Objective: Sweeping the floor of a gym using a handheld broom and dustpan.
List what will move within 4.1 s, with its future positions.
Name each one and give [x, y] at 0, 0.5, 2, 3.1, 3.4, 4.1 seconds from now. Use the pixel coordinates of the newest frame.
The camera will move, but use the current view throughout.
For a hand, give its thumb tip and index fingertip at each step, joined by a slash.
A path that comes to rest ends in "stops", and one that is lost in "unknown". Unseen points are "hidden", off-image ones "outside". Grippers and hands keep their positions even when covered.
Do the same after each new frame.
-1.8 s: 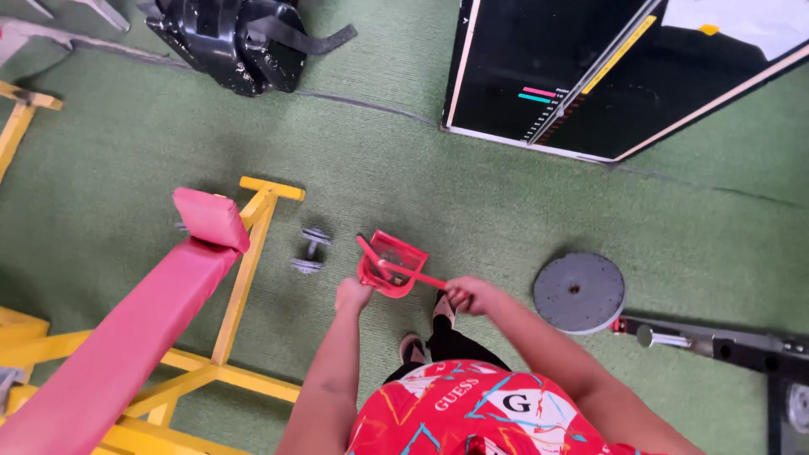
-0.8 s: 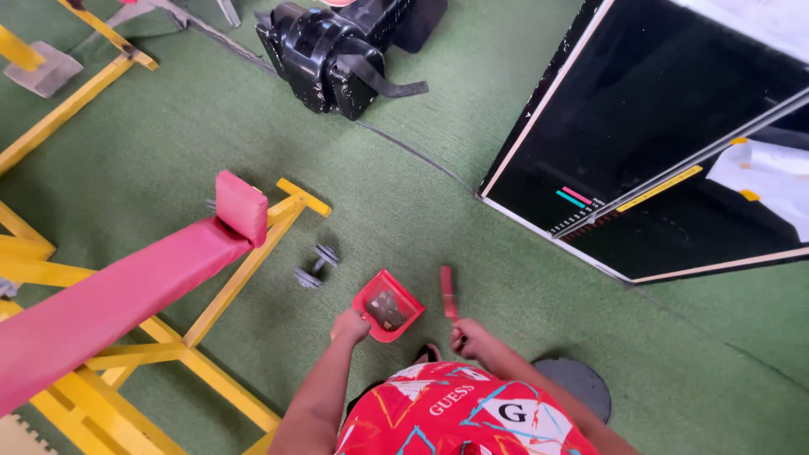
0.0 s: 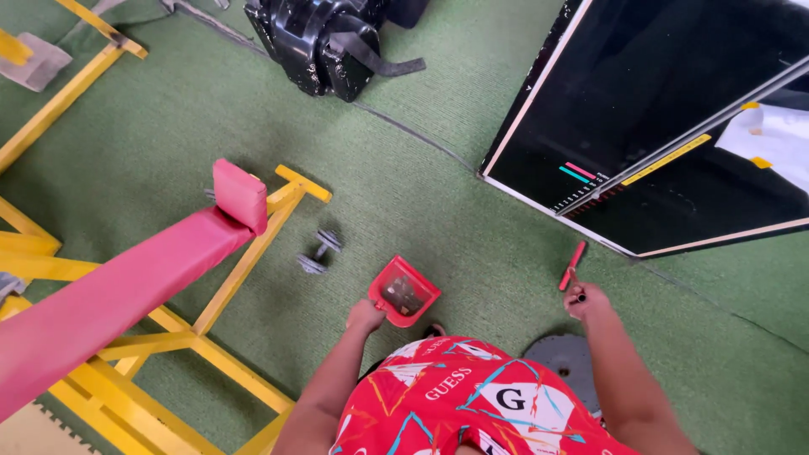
red long-handled dustpan: [403, 292] [403, 291] [357, 177] [341, 159] [349, 130] [360, 105]
red broom: [573, 274] [412, 279] [391, 193] [358, 157] [394, 93] [376, 103]
left hand: [385, 313]/[377, 309] [383, 300]/[379, 296] [336, 180]/[333, 181] [313, 159]/[313, 157] [312, 144]/[314, 140] [342, 111]/[339, 116]
right hand: [571, 282]/[572, 279] [459, 301]/[463, 301] [426, 225]/[434, 233] [391, 181]/[397, 185] [407, 134]/[406, 127] [405, 118]/[409, 117]

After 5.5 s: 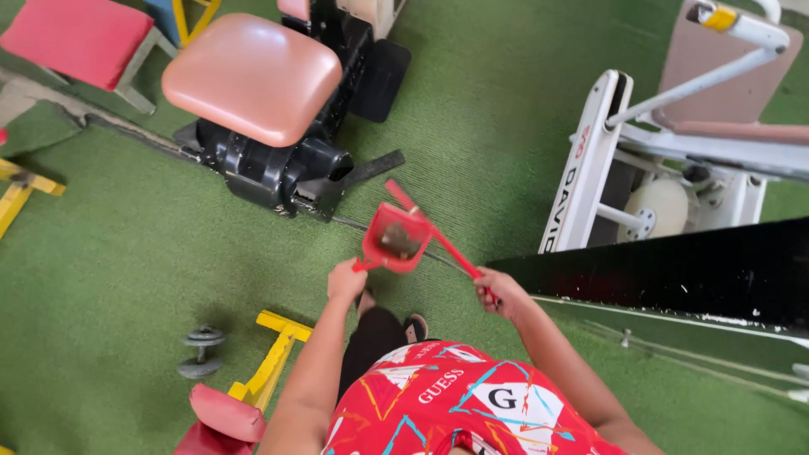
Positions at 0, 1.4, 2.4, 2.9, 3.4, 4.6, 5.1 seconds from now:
red long-handled dustpan: [396, 240] [398, 139] [429, 125] [447, 117] [459, 106] [465, 44] [449, 39]
red broom: [436, 234] [504, 148] [501, 103] [502, 131] [523, 71] [566, 32] [465, 39]
left hand: [364, 268]/[363, 262] [366, 144]/[369, 141] [394, 128]/[394, 123] [426, 123]/[422, 121] [434, 110]/[428, 106] [431, 63]/[428, 55] [422, 43]/[424, 40]
right hand: [476, 280]/[474, 274] [504, 184]/[509, 186] [515, 140]/[518, 139] [487, 165]/[491, 163] [554, 106]/[558, 104] [566, 61]/[571, 62] [488, 66]/[493, 65]

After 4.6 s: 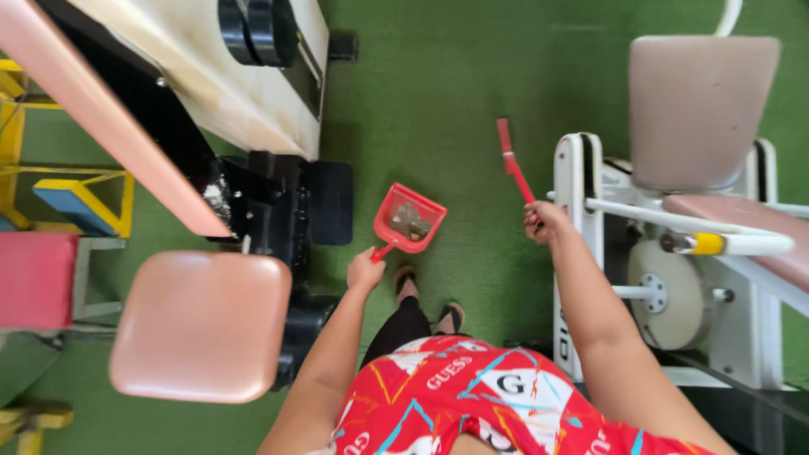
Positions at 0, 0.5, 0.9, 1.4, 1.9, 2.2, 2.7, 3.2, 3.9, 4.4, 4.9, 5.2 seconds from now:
red long-handled dustpan: [408, 220] [389, 218] [383, 202] [399, 193] [406, 200] [396, 207] [409, 231] [407, 260] [415, 279] [419, 296] [424, 300] [414, 301]
red broom: [514, 171] [406, 218] [416, 129] [450, 66] [413, 148] [402, 61] [418, 201] [401, 134] [421, 248] [412, 154] [422, 257] [415, 246]
left hand: [379, 262]/[373, 245] [362, 240]/[363, 227] [352, 238]/[350, 227] [403, 235]/[393, 226] [410, 225]/[407, 229] [414, 247]/[404, 243] [419, 252]/[414, 255] [422, 290]/[414, 294] [434, 296]/[426, 299] [441, 323]/[432, 326] stops
right hand: [525, 205]/[531, 205] [441, 242]/[447, 241] [462, 142]/[461, 139] [462, 92]/[463, 88] [449, 84]/[454, 80] [433, 59]/[438, 55] [447, 182]/[449, 174] [431, 105]/[435, 100] [441, 211]/[440, 205] [429, 134]/[431, 129] [439, 226]/[440, 220] [430, 192]/[432, 183]

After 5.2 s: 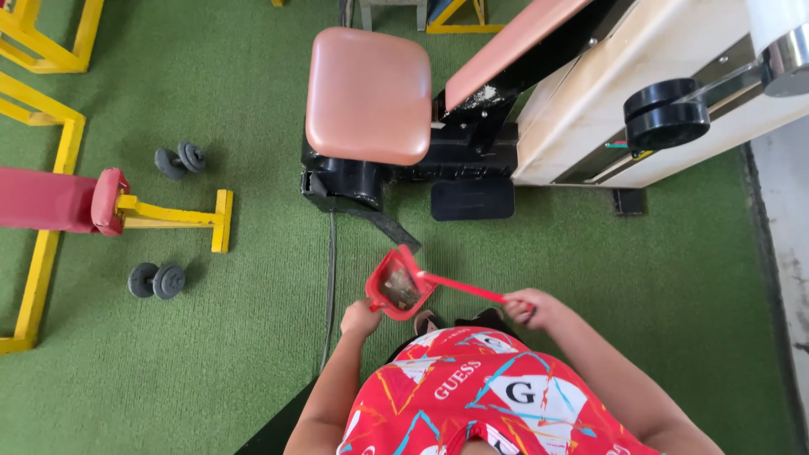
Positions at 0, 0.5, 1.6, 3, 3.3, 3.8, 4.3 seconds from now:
red long-handled dustpan: [399, 286] [400, 289] [392, 285] [245, 309] [239, 306] [223, 314] [207, 311]
red broom: [451, 284] [524, 261] [430, 275] [320, 276] [271, 284] [244, 280] [226, 229]
left hand: [382, 311]/[375, 306] [385, 310]/[376, 307] [391, 312]/[384, 309] [220, 343]/[222, 328] [213, 349]/[215, 334] [187, 390]/[185, 372] [179, 379]/[176, 368]
right hand: [506, 296]/[515, 298] [515, 271]/[517, 267] [460, 291]/[455, 286] [323, 304]/[325, 301] [309, 286]/[315, 285] [276, 285]/[283, 286] [259, 232]/[263, 229]

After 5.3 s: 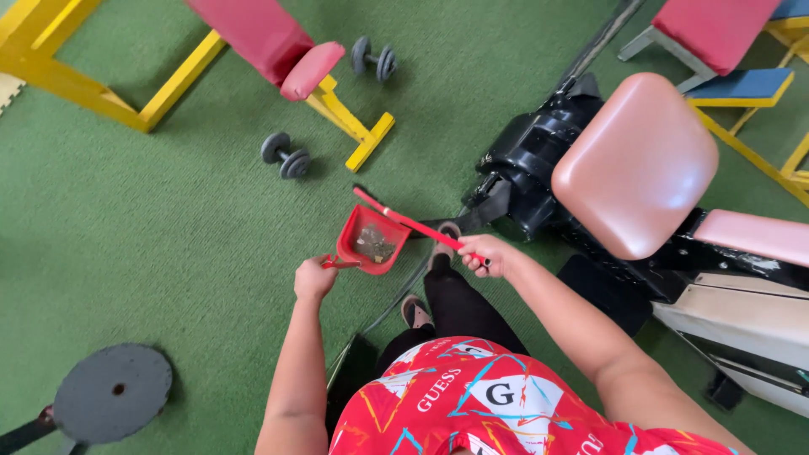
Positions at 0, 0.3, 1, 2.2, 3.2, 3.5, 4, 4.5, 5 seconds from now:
red long-handled dustpan: [372, 240] [388, 198] [420, 129] [415, 76] [473, 10] [474, 16] [474, 13] [477, 8] outside
red broom: [411, 224] [464, 143] [450, 129] [435, 81] outside [512, 20] outside [534, 13] outside
left hand: [333, 267]/[326, 255] [352, 228]/[344, 215] [407, 149]/[399, 145] [391, 81]/[390, 74] [444, 28]/[444, 20] [448, 33]/[442, 37] [457, 22]/[446, 33] [463, 17]/[454, 25] outside
right hand: [460, 251]/[452, 243] [488, 173]/[496, 170] [464, 161]/[469, 158] [455, 131]/[457, 128] [547, 34]/[553, 33] [523, 60]/[525, 57] [592, 10]/[592, 7] [530, 48]/[537, 47] [562, 1]/outside

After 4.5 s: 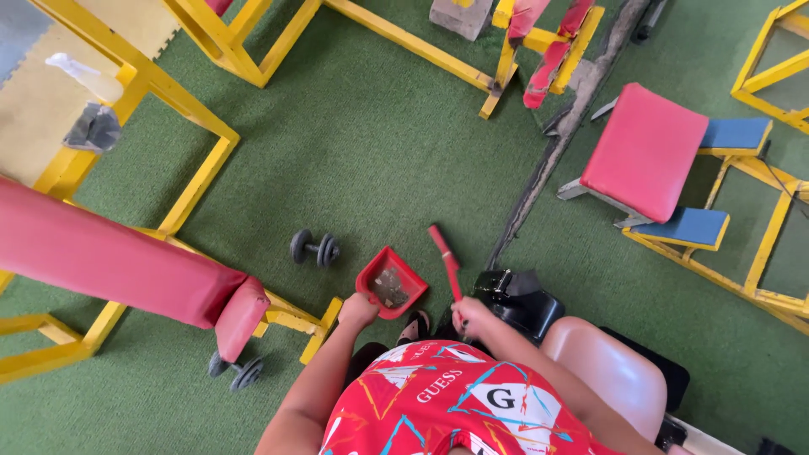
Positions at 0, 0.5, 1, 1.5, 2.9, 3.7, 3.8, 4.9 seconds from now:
red long-handled dustpan: [391, 284] [401, 238] [381, 188] [345, 174] [392, 85] [350, 21] [338, 15] outside
red broom: [451, 268] [441, 247] [510, 198] [431, 199] [430, 101] [489, 114] [432, 87] [388, 51]
left hand: [376, 304]/[370, 303] [369, 270]/[369, 266] [340, 209]/[340, 204] [326, 184]/[319, 187] [369, 92]/[366, 96] [314, 24]/[318, 24] [303, 16]/[313, 20] outside
right hand: [453, 305]/[460, 306] [471, 290]/[472, 285] [549, 232]/[549, 237] [420, 222]/[427, 226] [464, 124]/[470, 127] [476, 125]/[480, 127] [418, 105]/[422, 108] [378, 69]/[380, 71]

